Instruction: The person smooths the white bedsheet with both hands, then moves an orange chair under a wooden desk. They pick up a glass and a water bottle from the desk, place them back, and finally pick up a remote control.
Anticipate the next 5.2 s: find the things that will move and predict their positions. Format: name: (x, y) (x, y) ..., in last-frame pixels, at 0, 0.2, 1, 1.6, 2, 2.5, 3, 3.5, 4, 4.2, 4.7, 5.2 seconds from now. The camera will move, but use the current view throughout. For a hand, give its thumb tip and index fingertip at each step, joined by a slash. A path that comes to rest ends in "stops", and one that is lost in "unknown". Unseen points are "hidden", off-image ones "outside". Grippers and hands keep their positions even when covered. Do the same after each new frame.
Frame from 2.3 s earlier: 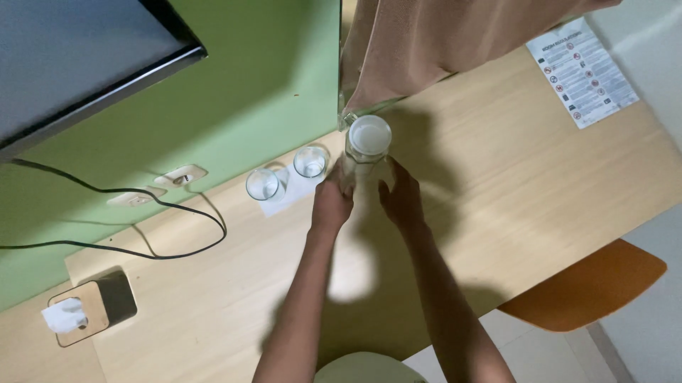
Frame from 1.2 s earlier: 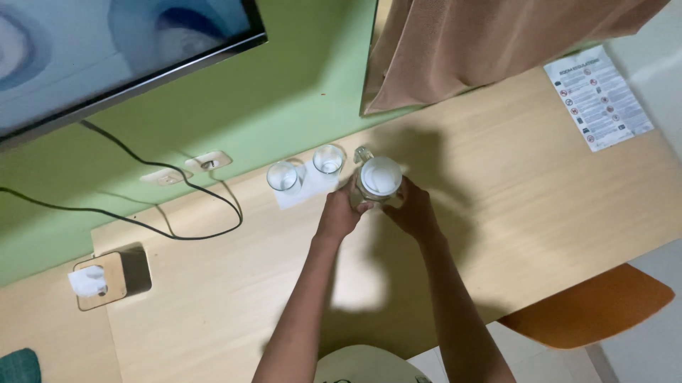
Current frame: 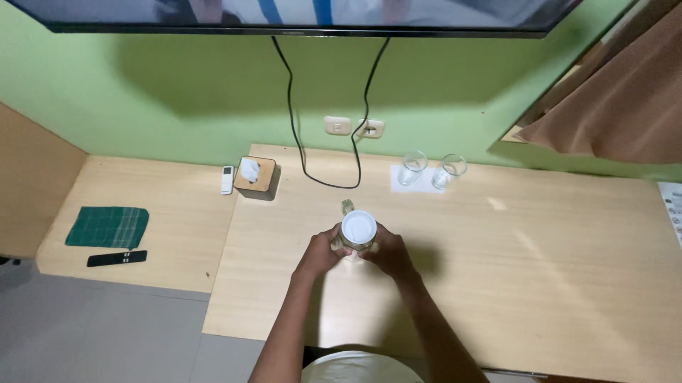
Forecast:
clear water jug with white lid: (357, 233) (337, 234) (309, 232) (356, 209) (396, 198) (403, 174) (401, 172) (410, 162) stops
left hand: (352, 252)/(345, 221) (331, 255)/(323, 224) (300, 255)/(296, 219) (351, 227)/(350, 196) (383, 213)/(389, 187) (392, 186)/(398, 167) (382, 187)/(380, 175) (353, 221)/(347, 198) (259, 244)/(249, 222) (226, 257)/(215, 236) (170, 278)/(160, 255) (137, 275)/(125, 258)
right hand: (360, 255)/(366, 223) (339, 258)/(346, 226) (308, 256)/(318, 228) (352, 231)/(361, 207) (391, 218)/(404, 197) (400, 194)/(413, 174) (398, 191)/(413, 173) (367, 220)/(384, 201) (280, 232)/(290, 209) (246, 243)/(254, 219) (186, 265)/(195, 239) (144, 257)/(149, 233)

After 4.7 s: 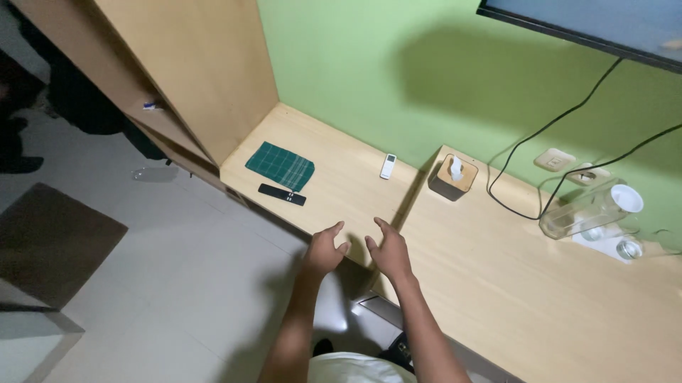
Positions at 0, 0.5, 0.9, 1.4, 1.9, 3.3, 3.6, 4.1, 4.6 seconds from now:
left hand: (348, 243)/(341, 219) (312, 228)/(303, 209) (293, 215)/(284, 199) (282, 198)/(277, 181) (276, 175)/(277, 158) (274, 202)/(276, 186) (276, 209)/(279, 192) (268, 202)/(274, 190) (286, 206)/(291, 196)
right hand: (367, 238)/(377, 217) (330, 217)/(338, 197) (308, 205)/(313, 185) (299, 185)/(306, 169) (294, 177)/(305, 166) (295, 202)/(303, 190) (296, 209)/(303, 195) (296, 204)/(299, 192) (310, 193)/(315, 182)

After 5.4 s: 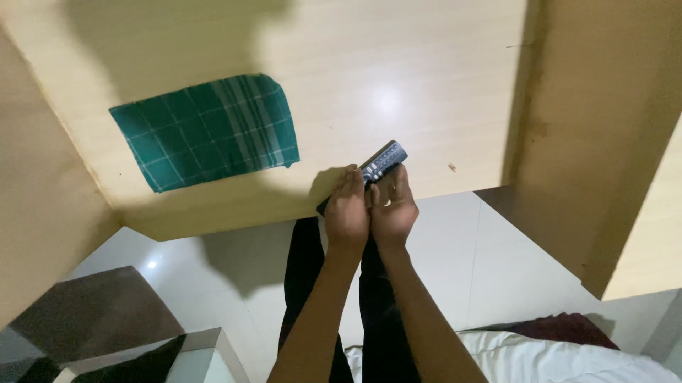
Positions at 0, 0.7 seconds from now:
black remote control: (363, 177) (417, 154)
left hand: (362, 188)/(354, 168) (387, 179)/(381, 159)
right hand: (374, 184)/(402, 162) (397, 174)/(410, 142)

